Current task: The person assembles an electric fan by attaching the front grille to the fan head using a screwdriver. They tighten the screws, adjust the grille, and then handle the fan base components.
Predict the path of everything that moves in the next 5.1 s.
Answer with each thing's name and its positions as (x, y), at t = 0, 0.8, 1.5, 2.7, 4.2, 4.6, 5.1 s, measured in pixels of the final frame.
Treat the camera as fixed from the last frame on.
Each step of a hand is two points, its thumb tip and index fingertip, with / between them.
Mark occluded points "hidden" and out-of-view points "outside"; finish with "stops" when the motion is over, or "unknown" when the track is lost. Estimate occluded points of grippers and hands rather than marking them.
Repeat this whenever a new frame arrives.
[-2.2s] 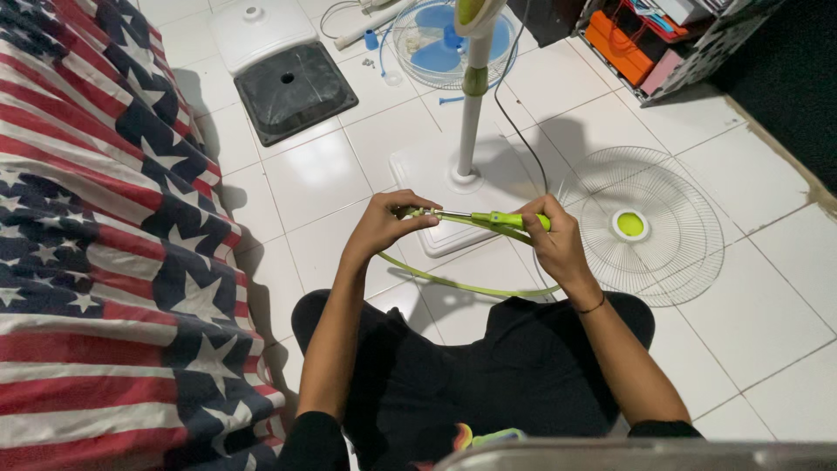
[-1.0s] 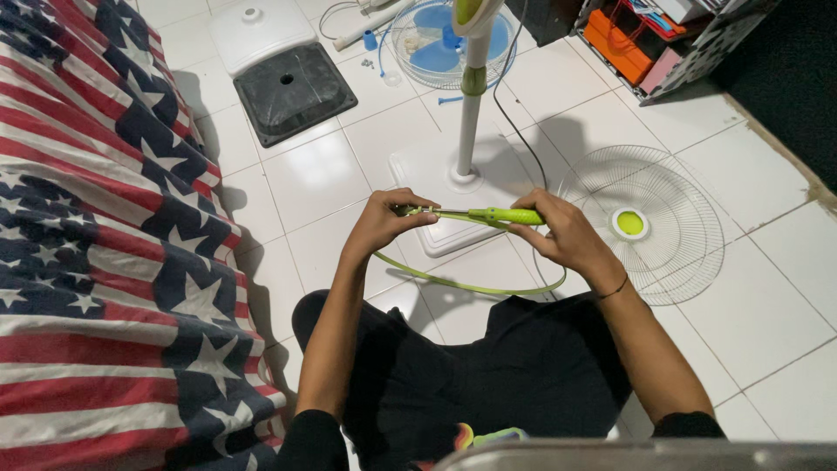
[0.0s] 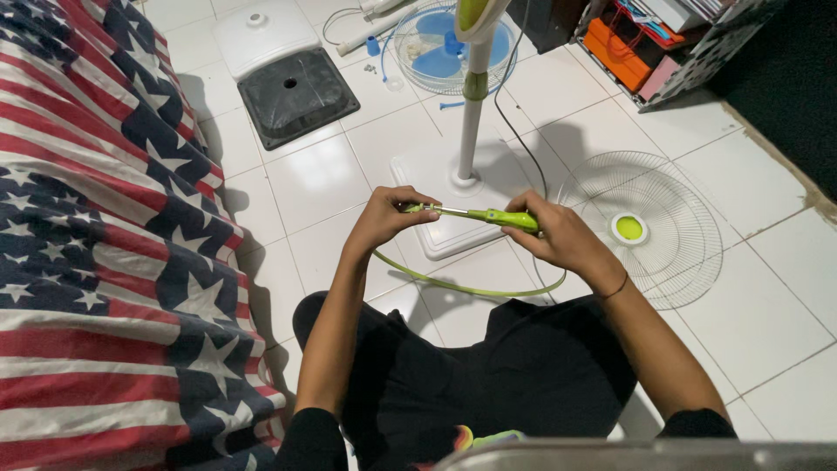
green-handled screwdriver: (498, 217) (498, 213) (500, 207) (513, 197) (526, 205) (528, 195) (528, 187)
left hand: (436, 217)/(436, 206) (440, 216)/(439, 205) (442, 211)/(441, 201) (461, 210)/(456, 198) stops
right hand: (505, 230)/(514, 213) (504, 218)/(505, 218) (503, 204)/(507, 210) (524, 206)/(527, 192) (534, 218)/(543, 196) (535, 208)/(540, 195) (537, 194)/(538, 175)

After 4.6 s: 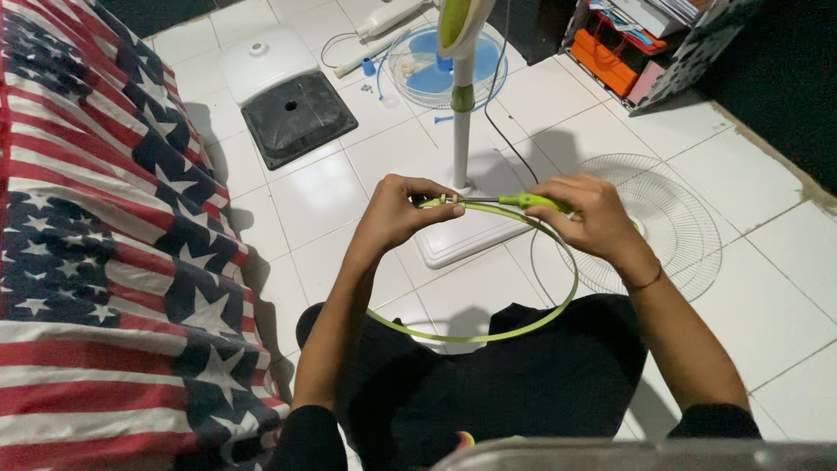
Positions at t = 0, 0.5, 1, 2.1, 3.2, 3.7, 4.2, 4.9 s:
green-handled screwdriver: (521, 200) (521, 192) (516, 205) (518, 201) (512, 199) (508, 199) (504, 200) (498, 199)
green plastic grille ring: (464, 271) (471, 263) (466, 253) (466, 256) (468, 249) (468, 248) (470, 246) (461, 248)
right hand: (528, 212)/(533, 201) (529, 199)/(529, 180) (520, 219)/(527, 199) (523, 212)/(529, 190) (516, 208)/(522, 189) (514, 209)/(521, 192) (511, 207)/(516, 191) (515, 190)/(511, 199)

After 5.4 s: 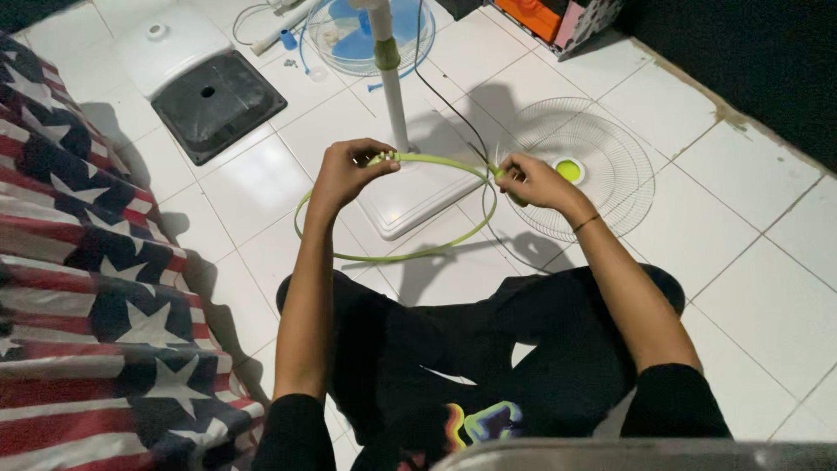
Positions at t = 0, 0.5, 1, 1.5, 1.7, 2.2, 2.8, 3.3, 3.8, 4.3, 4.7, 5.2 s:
green-handled screwdriver: (505, 179) (500, 257) (497, 257) (515, 270) stops
green plastic grille ring: (396, 208) (391, 200) (394, 199) (389, 199) (390, 200) (384, 204) (385, 210) (378, 213) (362, 217) (356, 222) stops
white wire fan grille with green hub: (569, 171) (569, 171) (569, 171) (569, 171) (569, 171) (580, 144) (666, 156) (688, 208) (469, 273) (406, 248) (385, 247) (381, 235)
left hand: (396, 166)/(390, 155) (391, 146)/(382, 136) (391, 145)/(383, 134) (385, 146)/(377, 133) (378, 147)/(373, 128) (361, 142)/(354, 123) (329, 150)/(320, 129) (326, 151)/(324, 140) (333, 166)/(330, 159) (335, 171)/(332, 165) (327, 173)/(322, 166) (308, 171)/(305, 168)
right hand: (500, 182)/(506, 181) (501, 260)/(504, 254) (499, 256)/(498, 254) (510, 229)/(517, 212) (530, 229)/(528, 221) (561, 138)/(561, 138) (702, 83)/(688, 99) (705, 99)/(691, 120) (431, 162)/(431, 168) (355, 190)/(357, 194) (336, 202)/(344, 186) (447, 170)/(449, 177)

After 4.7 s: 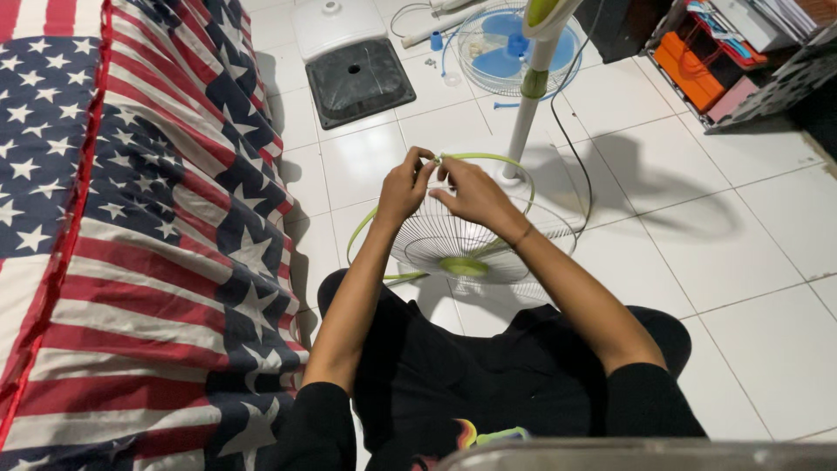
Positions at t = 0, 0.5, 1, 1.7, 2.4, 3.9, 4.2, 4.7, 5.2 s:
white wire fan grille with green hub: (473, 239) (467, 233) (466, 231) (463, 224) (457, 226) stops
left hand: (431, 165)/(429, 158) (415, 159)/(413, 156) (409, 155)/(407, 152) (433, 153)/(430, 148) (430, 158)/(429, 154) stops
right hand: (431, 192)/(443, 181) (541, 195)/(541, 203) (556, 188)/(558, 216) (476, 155)/(496, 156) (508, 167)/(511, 171) (493, 165)/(513, 150) (511, 170)/(521, 177) (513, 169)/(521, 180) (503, 166)/(518, 169)

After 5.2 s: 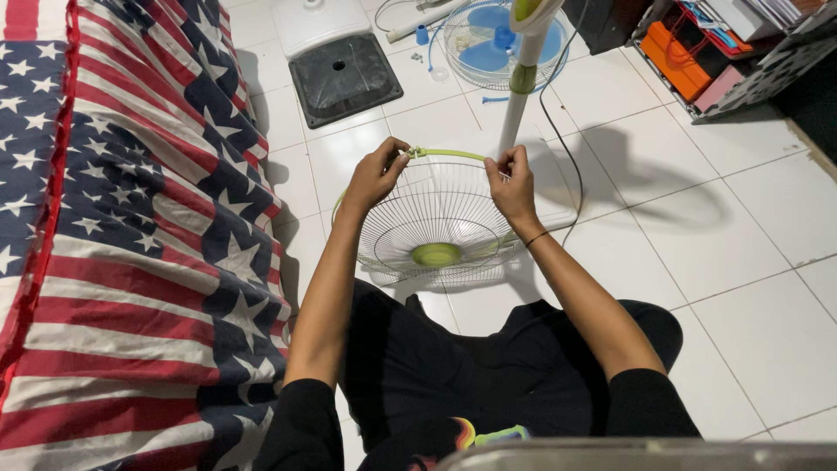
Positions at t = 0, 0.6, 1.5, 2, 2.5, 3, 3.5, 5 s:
left hand: (408, 156)/(407, 153) (413, 158)/(413, 154) (412, 167)/(415, 160) (393, 167)/(397, 167) (388, 158)/(382, 171) (389, 164)/(382, 176) (391, 164)/(382, 179) (374, 163)/(365, 187)
right hand: (486, 161)/(502, 163) (464, 156)/(483, 155) (467, 161)/(473, 164) (471, 162)/(478, 173) (470, 163)/(476, 174) (474, 167)/(475, 177) (472, 171)/(477, 184) (508, 181)/(525, 198)

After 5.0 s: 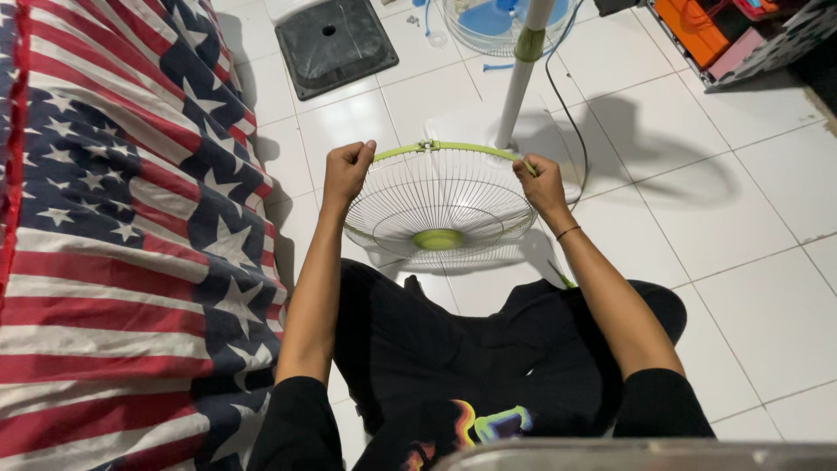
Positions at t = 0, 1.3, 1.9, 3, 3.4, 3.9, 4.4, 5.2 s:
right hand: (513, 161)/(531, 179) (435, 208)/(468, 160) (450, 191)/(495, 196) (458, 165)/(496, 182) (457, 165)/(497, 182) (455, 165)/(494, 182) (454, 162)/(486, 181) (459, 157)/(491, 178)

